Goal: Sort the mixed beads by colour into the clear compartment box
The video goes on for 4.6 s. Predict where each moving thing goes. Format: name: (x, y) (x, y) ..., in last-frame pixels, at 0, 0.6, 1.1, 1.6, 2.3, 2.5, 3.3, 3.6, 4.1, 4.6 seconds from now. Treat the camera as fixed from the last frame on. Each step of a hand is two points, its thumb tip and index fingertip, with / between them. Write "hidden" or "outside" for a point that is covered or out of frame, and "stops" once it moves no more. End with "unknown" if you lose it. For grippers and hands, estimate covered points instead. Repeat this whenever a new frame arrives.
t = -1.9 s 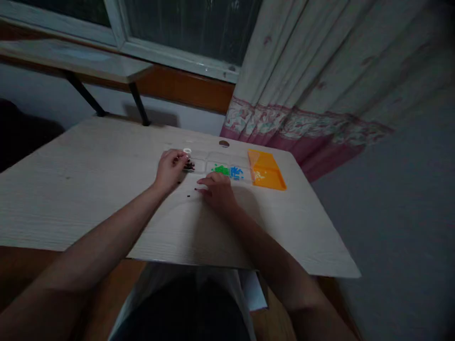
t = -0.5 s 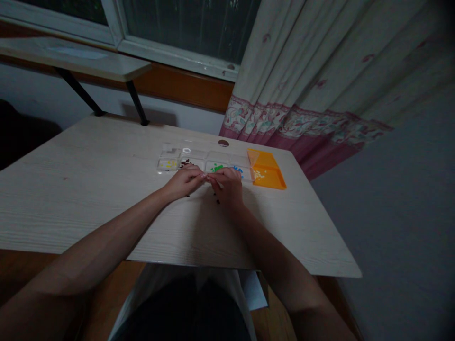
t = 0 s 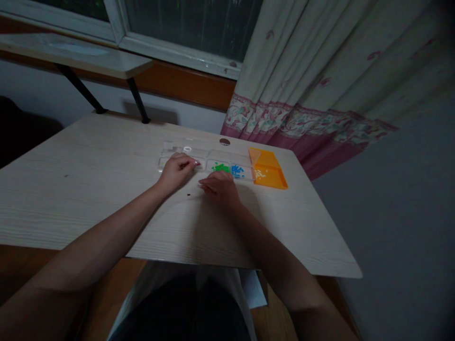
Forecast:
dark brown bead: (198, 163) (189, 154) hidden hidden hidden hidden hidden hidden hidden hidden
dark brown bead: (188, 195) (193, 190) (203, 177) (201, 169) (190, 155) (189, 155) hidden hidden hidden hidden
dark brown bead: hidden hidden hidden hidden (216, 192) (216, 192) (210, 184) (210, 179) (201, 169) (192, 160)
left hand: (198, 163)/(198, 167) (188, 156)/(191, 155) (201, 168)/(202, 175) (201, 168)/(200, 172) (188, 156)/(190, 156) (187, 156)/(190, 155) (206, 183)/(209, 181) (208, 182)/(210, 182) (202, 170)/(200, 172) (192, 160)/(189, 163)
right hand: (199, 186)/(198, 182) (195, 192)/(194, 191) (205, 178)/(204, 179) (206, 178)/(203, 176) (219, 190)/(218, 190) (218, 192)/(218, 193) (214, 185)/(211, 185) (211, 181)/(210, 181) (215, 182)/(217, 185) (222, 191)/(220, 192)

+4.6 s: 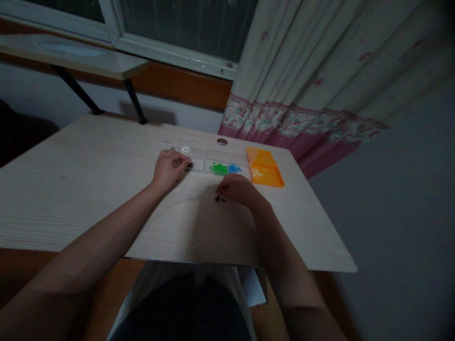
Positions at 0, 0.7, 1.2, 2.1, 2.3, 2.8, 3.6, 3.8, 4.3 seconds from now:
dark brown bead: (217, 191) (208, 180) (205, 176) (186, 157) (184, 156) hidden hidden hidden hidden
dark brown bead: hidden hidden (216, 199) (215, 197) (211, 196) (207, 189) (205, 185) (204, 180) (192, 160)
left hand: (189, 159)/(187, 163) (196, 166)/(197, 170) (205, 175)/(203, 182) (186, 156)/(183, 160) (183, 155)/(182, 157) (203, 180)/(204, 181) (203, 187)/(205, 187) (203, 183)/(205, 182) (191, 163)/(193, 161)
right hand: (220, 191)/(218, 191) (209, 180)/(209, 181) (206, 179)/(204, 177) (219, 197)/(215, 197) (216, 196)/(213, 195) (211, 189)/(208, 189) (207, 185)/(205, 186) (211, 182)/(206, 183) (223, 198)/(220, 198)

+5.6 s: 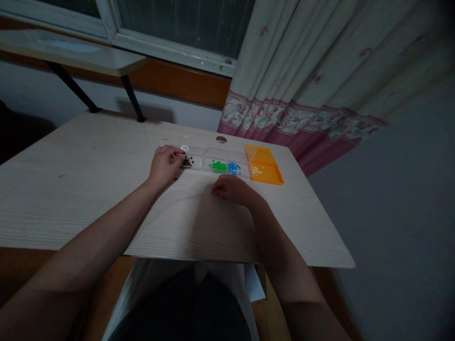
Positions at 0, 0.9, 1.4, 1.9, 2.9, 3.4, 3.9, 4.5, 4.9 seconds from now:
dark brown bead: (212, 192) (207, 174) (201, 168) (181, 156) hidden hidden hidden hidden hidden
dark brown bead: (176, 178) (176, 178) (176, 178) (176, 178) (178, 178) (189, 176) (183, 154) hidden hidden
dark brown bead: (224, 198) (224, 198) (224, 198) (224, 198) (224, 198) (224, 198) (224, 198) (224, 199) (212, 191)
left hand: (184, 156)/(183, 155) (205, 174)/(206, 181) (201, 168)/(200, 172) (182, 154)/(180, 158) (183, 181)/(174, 182) (189, 176)/(183, 177) (182, 158)/(183, 155) (195, 166)/(195, 169) (201, 176)/(202, 178)
right hand: (216, 192)/(212, 193) (207, 174)/(207, 176) (209, 172)/(204, 172) (213, 171)/(208, 171) (214, 170)/(209, 170) (214, 171)/(209, 171) (216, 172)/(211, 170) (228, 201)/(224, 200) (216, 190)/(213, 191)

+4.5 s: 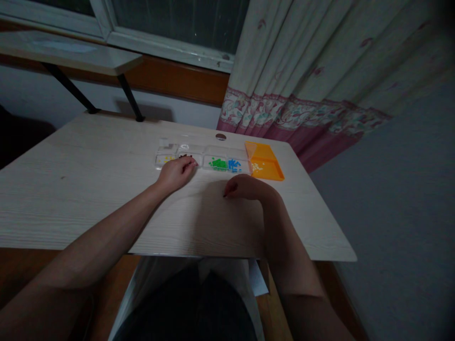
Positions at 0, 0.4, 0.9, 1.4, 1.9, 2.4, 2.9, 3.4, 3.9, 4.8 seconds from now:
small clear box of yellow beads: (166, 155) (166, 155) (166, 155) (166, 155) (166, 155) (166, 155) (166, 155) (166, 155) (167, 144) (169, 151)
dark brown bead: (225, 196) (213, 188) (205, 178) (205, 175) (202, 175) (201, 175) (201, 173) (186, 154) hidden hidden
left hand: (195, 164)/(195, 167) (201, 174)/(203, 176) (201, 179)/(203, 181) (202, 178)/(204, 179) (201, 174)/(200, 180) (201, 174)/(197, 180) (200, 173)/(197, 179) (185, 155)/(185, 156) (172, 148)/(175, 143) (164, 152)/(168, 142)
right hand: (229, 198)/(225, 197) (217, 188)/(213, 189) (208, 182)/(204, 183) (207, 177)/(204, 178) (204, 178)/(200, 176) (204, 178)/(200, 177) (206, 177)/(201, 176) (211, 172)/(205, 168) stops

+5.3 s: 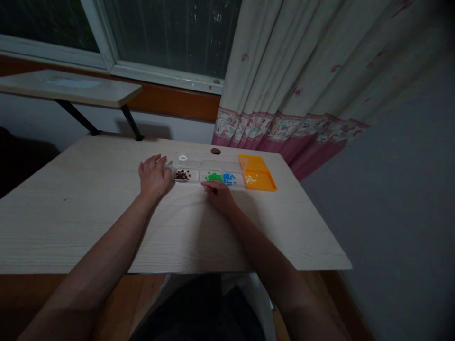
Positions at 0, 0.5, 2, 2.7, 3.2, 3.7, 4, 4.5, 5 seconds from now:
left hand: (169, 169)/(169, 160) (170, 170)/(171, 163) (167, 172)/(171, 157) (184, 173)/(175, 151) (184, 174)/(188, 169) (183, 175)/(188, 166) (183, 175)/(189, 168) (188, 176)/(190, 169) (188, 176)/(190, 169)
right hand: (207, 187)/(200, 186) (206, 188)/(199, 186) (206, 188)/(199, 187) (206, 189)/(200, 187) (205, 188)/(199, 187) (207, 186)/(201, 184) (216, 181)/(217, 167) (217, 163)/(214, 151) (209, 190)/(212, 176)

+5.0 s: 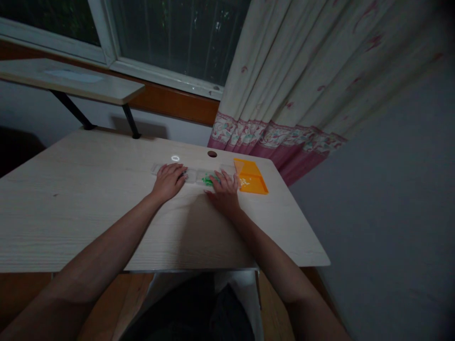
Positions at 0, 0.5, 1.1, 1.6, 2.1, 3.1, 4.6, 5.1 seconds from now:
clear box of blue beads: (230, 171) (230, 171) (230, 171) (229, 179) (229, 182) (229, 182) (229, 182) (237, 173)
orange plastic box: (251, 177) (251, 177) (251, 177) (251, 177) (251, 177) hidden (248, 183) (253, 187)
right hand: (206, 191)/(209, 178) (211, 190)/(208, 182) (215, 184)/(216, 174) (236, 169)/(235, 160) (234, 191)/(230, 185) unknown

